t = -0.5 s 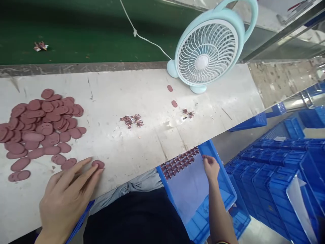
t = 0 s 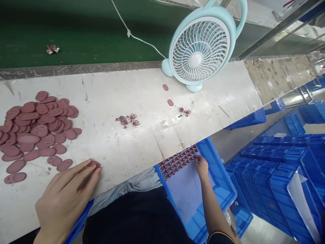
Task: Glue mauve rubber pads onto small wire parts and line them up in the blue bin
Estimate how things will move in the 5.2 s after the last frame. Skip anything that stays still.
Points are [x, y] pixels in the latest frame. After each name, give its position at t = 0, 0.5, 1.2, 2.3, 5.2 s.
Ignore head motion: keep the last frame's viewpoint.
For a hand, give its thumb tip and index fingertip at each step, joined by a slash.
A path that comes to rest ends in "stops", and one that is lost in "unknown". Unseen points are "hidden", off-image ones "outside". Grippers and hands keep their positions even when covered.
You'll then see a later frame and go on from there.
mauve oval rubber pad: [88, 169] [83, 174] hidden [64, 179] [88, 177]
small wire part: [53, 49] [53, 49] [59, 28] hidden hidden
right hand: [196, 154]/[197, 152] [203, 149]/[202, 150] [58, 45]/[60, 35] [173, 118]/[159, 113] unknown

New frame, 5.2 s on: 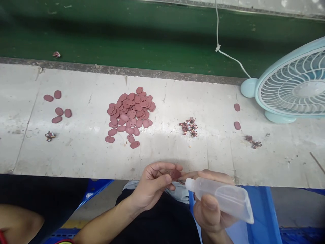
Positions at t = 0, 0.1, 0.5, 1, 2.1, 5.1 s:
mauve oval rubber pad: [175, 174] [175, 175] [167, 168] [156, 164] [169, 172] hidden
mauve oval rubber pad: [135, 144] [135, 144] [135, 144] [135, 144] [135, 144] [141, 183]
small wire part: hidden hidden [194, 134] [197, 134] [173, 170] hidden
small wire part: [57, 54] [57, 54] [57, 54] [57, 54] [57, 54] [149, 40]
left hand: [172, 176]/[174, 167] [172, 176]/[173, 167] [163, 167]/[167, 159] [152, 164]/[155, 156] [167, 176]/[167, 176] [139, 187]/[142, 172]

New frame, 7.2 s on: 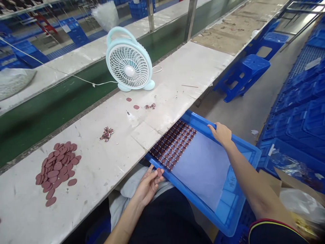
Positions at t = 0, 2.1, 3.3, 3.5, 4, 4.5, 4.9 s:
clear plastic glue bottle: [132, 119] [132, 119] [95, 170] [80, 174] [77, 176] [121, 127] [121, 127]
blue plastic bin: [202, 169] [163, 159] stops
mauve oval rubber pad: [159, 173] [92, 189] [92, 184] [91, 184] [90, 185] [90, 186] [88, 188]
left hand: [158, 170]/[156, 163] [88, 190]/[90, 184] [89, 187]/[95, 177] [87, 187]/[94, 177] [87, 187]/[92, 179] [87, 188]/[91, 180] [84, 190]/[90, 182]
right hand: [209, 125]/[213, 126] [130, 121]/[123, 128] [94, 176]/[92, 165] [80, 176]/[83, 168] [80, 177]/[83, 169] [134, 119]/[132, 120] [96, 142]/[95, 134]

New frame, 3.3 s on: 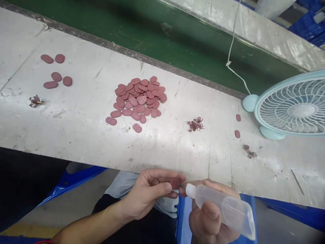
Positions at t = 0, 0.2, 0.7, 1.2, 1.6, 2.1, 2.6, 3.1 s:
clear plastic glue bottle: [223, 208] [227, 210] [226, 212] [231, 153] stops
mauve oval rubber pad: [176, 183] [175, 183] [174, 183] [171, 181] [161, 173] [154, 170] [163, 177] [174, 180]
small wire part: hidden hidden hidden hidden hidden hidden [201, 144] [181, 179]
bunch of small wire parts: [195, 125] [195, 125] [195, 125] [195, 125] [195, 125] [182, 143] stops
left hand: [174, 186]/[179, 175] [173, 185]/[179, 174] [173, 185]/[177, 175] [168, 181]/[173, 172] [158, 172]/[163, 165] [150, 169]/[156, 163] [160, 176]/[165, 170] [169, 182]/[170, 172]
right hand: [204, 199]/[211, 182] [215, 204]/[213, 186] [216, 207]/[212, 186] [246, 158]/[234, 148] [207, 139]/[212, 129] [184, 162]/[193, 142] [201, 145]/[199, 142] [179, 184]/[179, 178]

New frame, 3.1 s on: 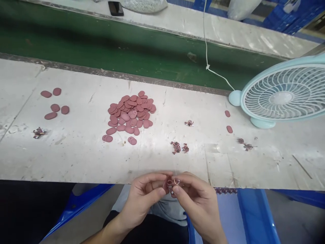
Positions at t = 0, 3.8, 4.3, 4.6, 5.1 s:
clear plastic glue bottle: [222, 148] [222, 148] [231, 145] [224, 159] [211, 187]
mauve oval rubber pad: [132, 141] [146, 165] [158, 171] [168, 177] [170, 181]
left hand: [165, 189]/[165, 178] [145, 167]/[142, 158] unknown
right hand: [174, 189]/[172, 182] [216, 207]/[209, 206] [251, 146]/[246, 143] unknown

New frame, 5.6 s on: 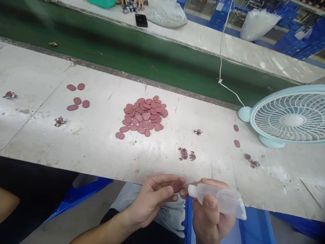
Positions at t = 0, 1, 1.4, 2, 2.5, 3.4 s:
clear plastic glue bottle: [222, 194] [230, 184] [228, 166] stops
mauve oval rubber pad: [177, 186] [176, 187] [171, 182] [169, 179] [177, 186] [177, 189]
small wire part: [192, 156] [192, 156] [192, 156] [193, 180] [180, 185] [181, 190]
left hand: [175, 187]/[178, 179] [175, 188]/[178, 179] [168, 182]/[172, 174] [168, 183]/[170, 174] [172, 192]/[173, 182] [172, 194]/[173, 195]

